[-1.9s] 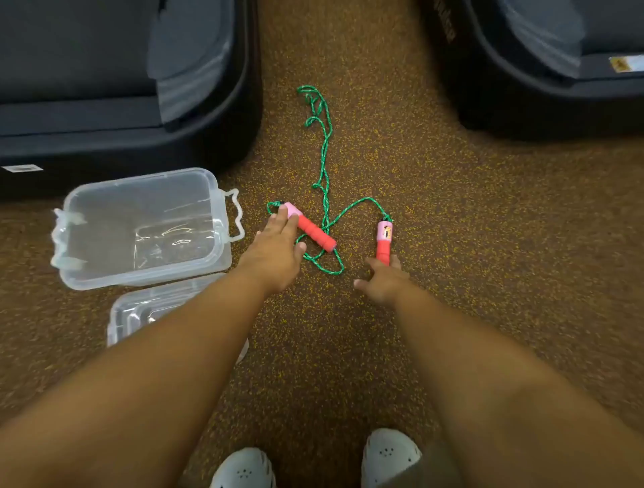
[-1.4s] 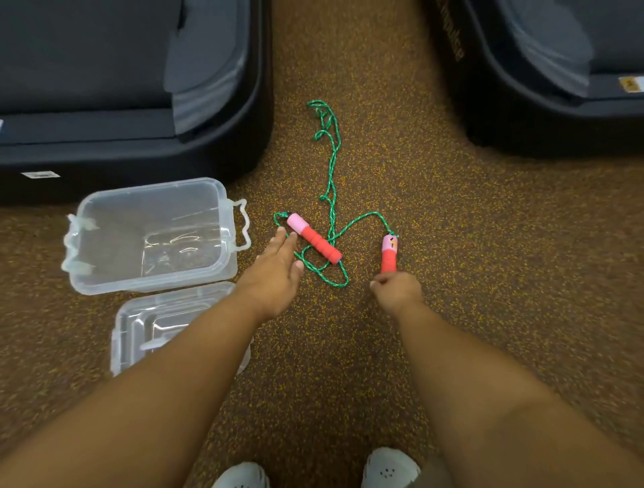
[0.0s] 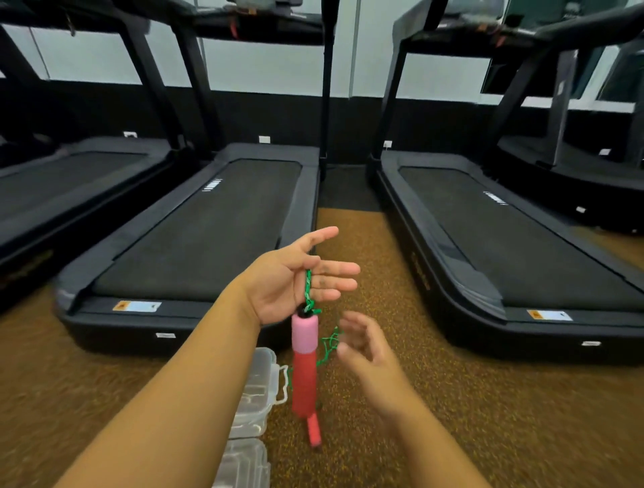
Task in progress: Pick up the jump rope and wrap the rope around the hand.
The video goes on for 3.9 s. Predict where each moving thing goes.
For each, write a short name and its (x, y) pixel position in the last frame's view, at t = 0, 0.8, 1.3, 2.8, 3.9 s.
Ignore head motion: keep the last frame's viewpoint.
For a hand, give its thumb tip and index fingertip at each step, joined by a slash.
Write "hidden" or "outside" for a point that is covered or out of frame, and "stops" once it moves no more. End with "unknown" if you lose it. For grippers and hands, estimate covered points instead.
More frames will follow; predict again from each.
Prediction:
green jump rope with red and pink handles: (306, 332) (299, 322) (313, 330) (307, 310) (310, 302)
left hand: (322, 260)/(343, 234) (315, 288)/(341, 220) (342, 254)/(367, 224) (319, 229)/(339, 191) (324, 197)/(347, 165)
right hand: (335, 350)/(338, 314) (311, 324)/(327, 332) (329, 262)/(339, 258) (320, 270)/(328, 263) (338, 273)/(327, 272)

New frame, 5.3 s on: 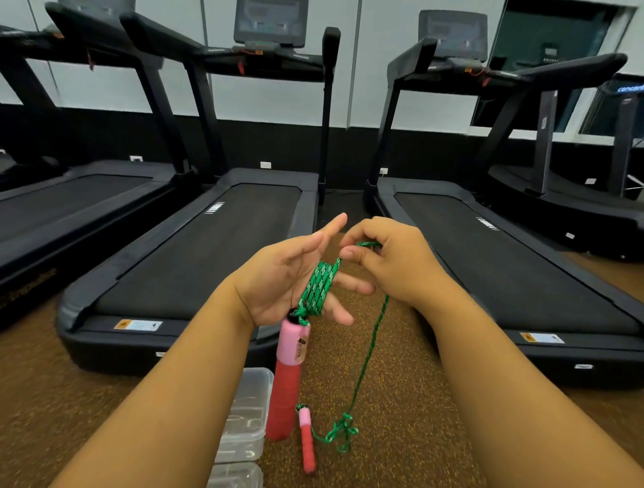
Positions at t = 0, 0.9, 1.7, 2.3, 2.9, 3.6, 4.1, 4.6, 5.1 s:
green jump rope with red and pink handles: (298, 324) (316, 321) (309, 319) (306, 319) (313, 304) (311, 310) (308, 318) (310, 315) (311, 297)
left hand: (327, 236)/(354, 217) (349, 282)/(351, 200) (326, 238)/(342, 209) (333, 229)/(360, 204) (345, 244)/(336, 176) (319, 226)/(323, 195) (328, 226)/(339, 201) (353, 277)/(368, 211) (340, 260)/(354, 199)
right hand: (343, 250)/(340, 247) (337, 290)/(328, 292) (327, 308)/(337, 315) (362, 248)/(351, 246) (334, 309)/(319, 299) (333, 301)/(335, 311) (340, 259)/(339, 259) (346, 262)/(342, 275) (330, 296)/(316, 284)

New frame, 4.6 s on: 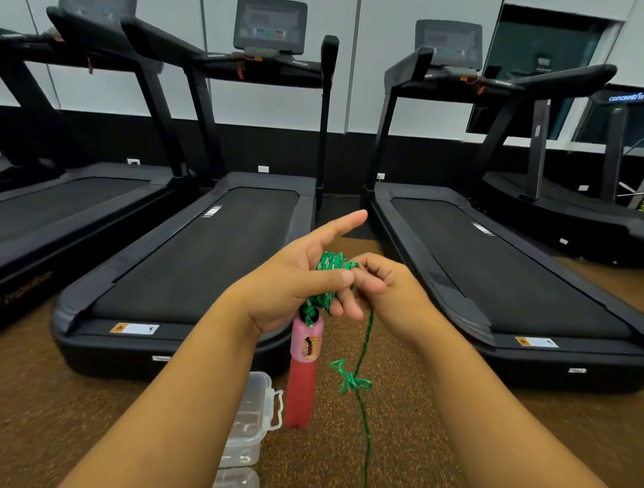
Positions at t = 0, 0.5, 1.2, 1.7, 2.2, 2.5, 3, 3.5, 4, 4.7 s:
green jump rope with red and pink handles: (310, 318) (311, 300) (302, 304) (301, 320) (309, 295) (312, 281) (297, 260) (299, 237) (323, 268) (312, 272)
left hand: (352, 281)/(368, 216) (340, 264)/(354, 205) (321, 229)/(327, 193) (335, 240)/(354, 210) (343, 242)/(356, 187) (347, 224)/(363, 184) (326, 199)/(343, 161) (331, 172)/(350, 129) (352, 212)/(373, 175) (333, 222)/(334, 163)
right hand: (345, 266)/(342, 278) (329, 300)/(316, 287) (316, 311)/(323, 318) (346, 244)/(346, 241) (355, 264)/(337, 275) (318, 355)/(320, 339) (332, 351)/(332, 344) (357, 390)/(366, 386) (376, 242)/(351, 238) (321, 307)/(334, 310)

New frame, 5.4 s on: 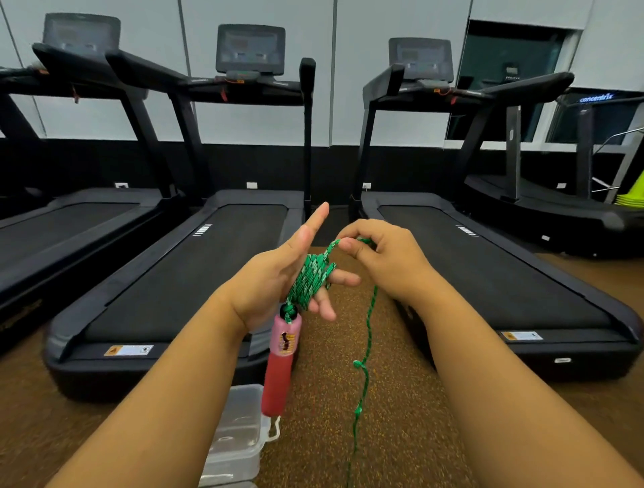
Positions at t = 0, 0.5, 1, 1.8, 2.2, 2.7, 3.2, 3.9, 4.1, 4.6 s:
green jump rope with red and pink handles: (295, 304) (300, 280) (286, 277) (300, 313) (303, 299) (293, 273) (298, 287) (295, 305) (296, 299) (290, 275)
left hand: (309, 226)/(331, 204) (321, 221)/(312, 159) (308, 225)/(286, 159) (315, 236)/(326, 207) (335, 253)/(331, 183) (304, 217)/(287, 154) (294, 211)/(295, 173) (333, 248)/(344, 202) (330, 243)/(340, 187) (317, 224)/(292, 146)
right hand: (339, 241)/(333, 244) (325, 272)/(309, 277) (295, 318)/(306, 318) (329, 246)/(325, 245) (333, 269)/(320, 267) (315, 314)/(302, 300) (311, 289)/(314, 297) (337, 245)/(333, 252) (348, 242)/(339, 263) (324, 287)/(315, 293)

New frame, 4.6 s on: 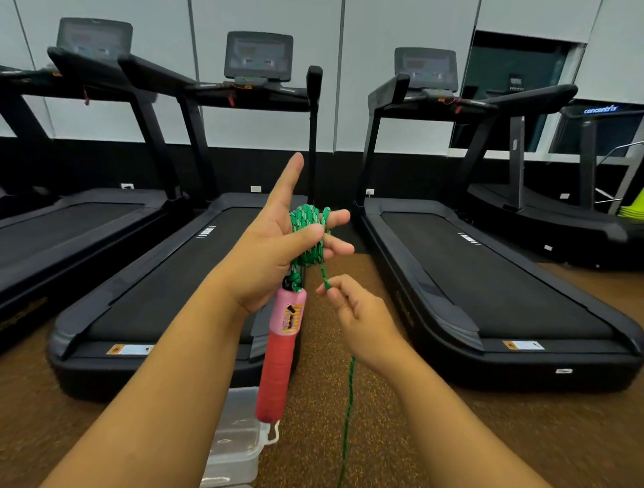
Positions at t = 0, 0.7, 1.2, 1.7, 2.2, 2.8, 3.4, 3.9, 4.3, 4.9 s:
green jump rope with red and pink handles: (296, 278) (286, 292) (281, 287) (277, 290) (288, 300) (293, 280) (293, 272) (288, 282) (298, 297) (307, 309)
left hand: (324, 228)/(302, 153) (307, 242)/(294, 174) (296, 217)/(288, 174) (287, 217)/(291, 184) (308, 224)/(319, 187) (297, 198)/(305, 156) (316, 216)/(290, 146) (306, 244)/(282, 161) (307, 223)/(308, 187) (345, 271)/(331, 194)
right hand: (328, 291)/(319, 295) (295, 303)/(296, 303) (283, 294)/(309, 297) (308, 254)/(320, 253) (336, 206)/(344, 202) (334, 255)/(319, 253) (305, 293)/(293, 272) (294, 293)/(295, 296) (308, 264)/(320, 253) (337, 224)/(328, 222)

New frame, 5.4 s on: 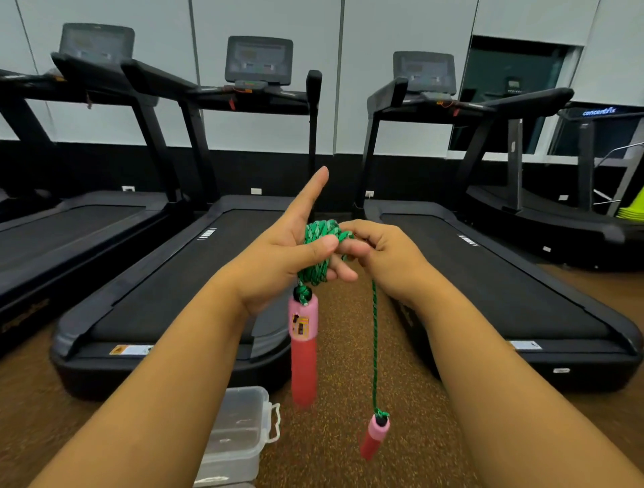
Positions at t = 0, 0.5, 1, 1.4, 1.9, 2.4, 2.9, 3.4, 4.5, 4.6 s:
green jump rope with red and pink handles: (305, 288) (305, 269) (297, 272) (307, 277) (314, 282) (319, 275) (311, 265) (307, 268) (319, 294) (320, 290)
left hand: (339, 243)/(329, 170) (329, 238)/(299, 146) (316, 234)/(295, 148) (333, 221)/(313, 163) (324, 211)/(334, 173) (324, 198)/(341, 153) (318, 202)/(301, 141) (302, 203)/(294, 156) (350, 264)/(364, 207) (360, 268)/(364, 202)
right hand: (343, 239)/(322, 236) (320, 280)/(306, 255) (303, 282)/(305, 286) (319, 250)/(327, 246) (335, 223)/(334, 221) (353, 254)/(339, 250) (313, 278)/(302, 270) (307, 286)/(311, 290) (347, 248)/(337, 251) (351, 246)/(335, 250)

